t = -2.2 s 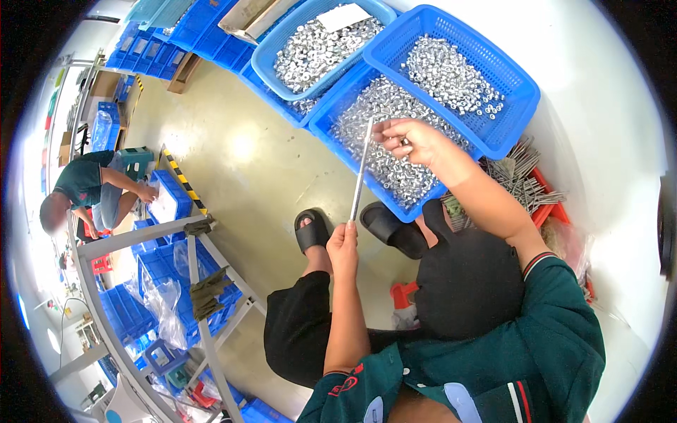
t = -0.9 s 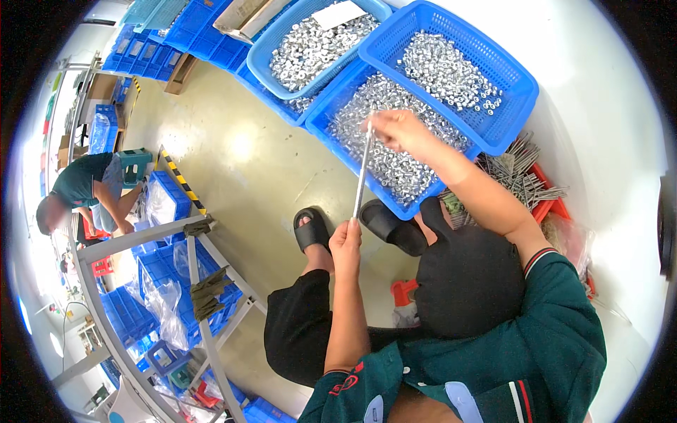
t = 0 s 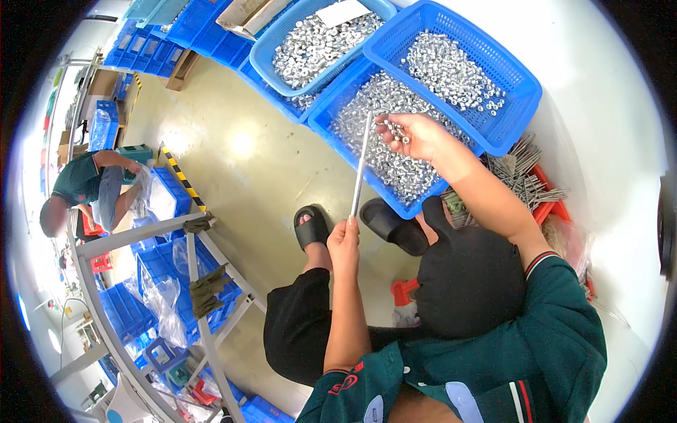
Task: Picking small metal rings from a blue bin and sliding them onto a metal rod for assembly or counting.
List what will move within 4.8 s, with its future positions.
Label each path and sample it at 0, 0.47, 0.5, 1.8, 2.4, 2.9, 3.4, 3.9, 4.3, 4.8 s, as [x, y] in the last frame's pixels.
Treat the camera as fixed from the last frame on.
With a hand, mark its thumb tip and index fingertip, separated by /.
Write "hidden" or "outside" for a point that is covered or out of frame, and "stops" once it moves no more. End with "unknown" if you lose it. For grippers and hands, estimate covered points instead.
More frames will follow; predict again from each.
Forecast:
right hand: [390, 118]/[380, 121] [395, 105]/[385, 114] [395, 104]/[386, 115] [388, 109]/[382, 109] [387, 106]/[380, 111] [380, 109]/[379, 115] [374, 126]/[372, 128] [385, 126]/[378, 129] [392, 102]/[385, 114] [382, 114]/[384, 125]

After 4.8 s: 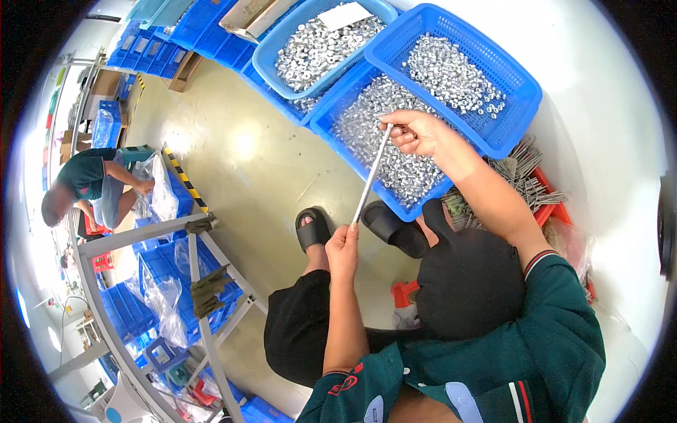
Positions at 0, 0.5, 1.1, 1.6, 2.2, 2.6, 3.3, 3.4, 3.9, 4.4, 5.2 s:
metal rod with stacked rings: [372, 174] [365, 169] [363, 165] [377, 174] [365, 166] [358, 167] [375, 172] [373, 173] [369, 170] [367, 170] [371, 174]
handful of small metal rings: [405, 131] [396, 136] [392, 148] [407, 133] [406, 144] [396, 137] [405, 132] [404, 132] [392, 145] [397, 133] [398, 131]
right hand: [383, 116]/[385, 126] [381, 114]/[370, 122] [376, 143]/[369, 142] [394, 117]/[397, 121] [392, 130]/[387, 135] [394, 124]/[386, 126] [393, 113]/[386, 114] [390, 115]/[384, 115] [372, 145]/[373, 147] [392, 118]/[384, 122] [389, 115]/[382, 111]

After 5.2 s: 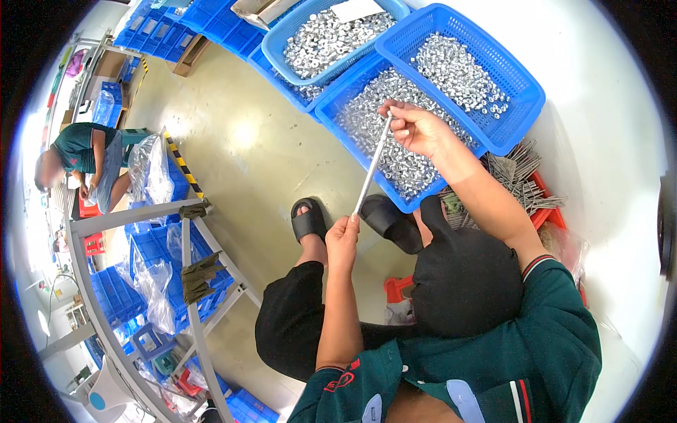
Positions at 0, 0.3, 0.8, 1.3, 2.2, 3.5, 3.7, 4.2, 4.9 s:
handful of small metal rings: [403, 124] [401, 123] [399, 121] [390, 133] [402, 123] [400, 125] [393, 126] [404, 114] [403, 116]
right hand: [395, 107]/[388, 103] [393, 109]/[383, 104] [388, 110]/[380, 111] [384, 130]/[377, 130] [391, 102]/[389, 116] [394, 102]/[389, 116] [388, 105]/[375, 125] [400, 99]/[390, 103] [396, 100]/[386, 106]

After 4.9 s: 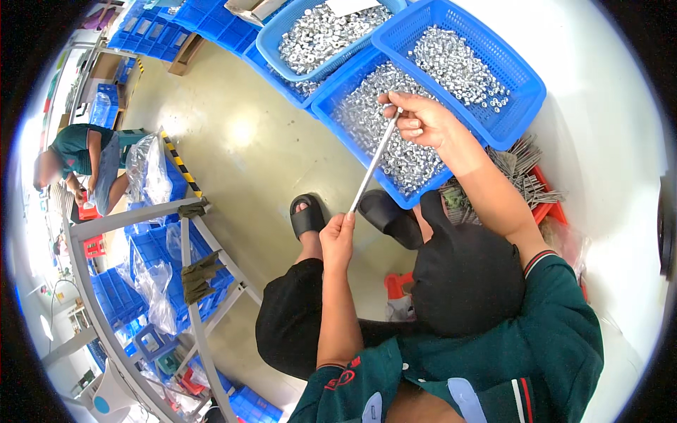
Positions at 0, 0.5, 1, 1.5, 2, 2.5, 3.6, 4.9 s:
metal rod with stacked rings: [376, 160] [370, 162] [360, 158] [357, 157] [369, 159] stops
right hand: [394, 94]/[384, 101] [384, 98]/[381, 111] [379, 121]/[370, 124] [395, 162]/[391, 146] [405, 102]/[387, 113] [402, 107]/[393, 109] [398, 104]/[389, 106] [389, 105]/[383, 111]

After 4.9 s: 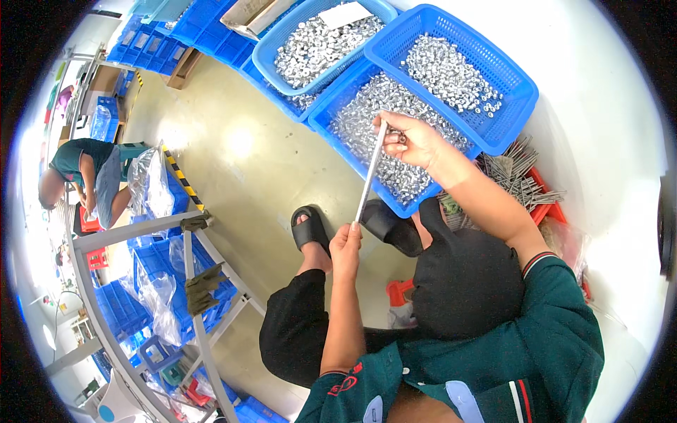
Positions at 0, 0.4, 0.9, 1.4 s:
metal rod with stacked rings: [371, 171] [361, 155] [386, 99] [368, 184]
handful of small metal rings: [400, 137] [400, 162] [400, 173] [408, 128]
left hand: [355, 224]/[360, 237] [352, 211]/[359, 225] [364, 161]/[377, 180] [354, 238]/[364, 256]
right hand: [384, 116]/[379, 122] [380, 151]/[371, 154] [378, 155]/[370, 166] [405, 98]/[391, 106]

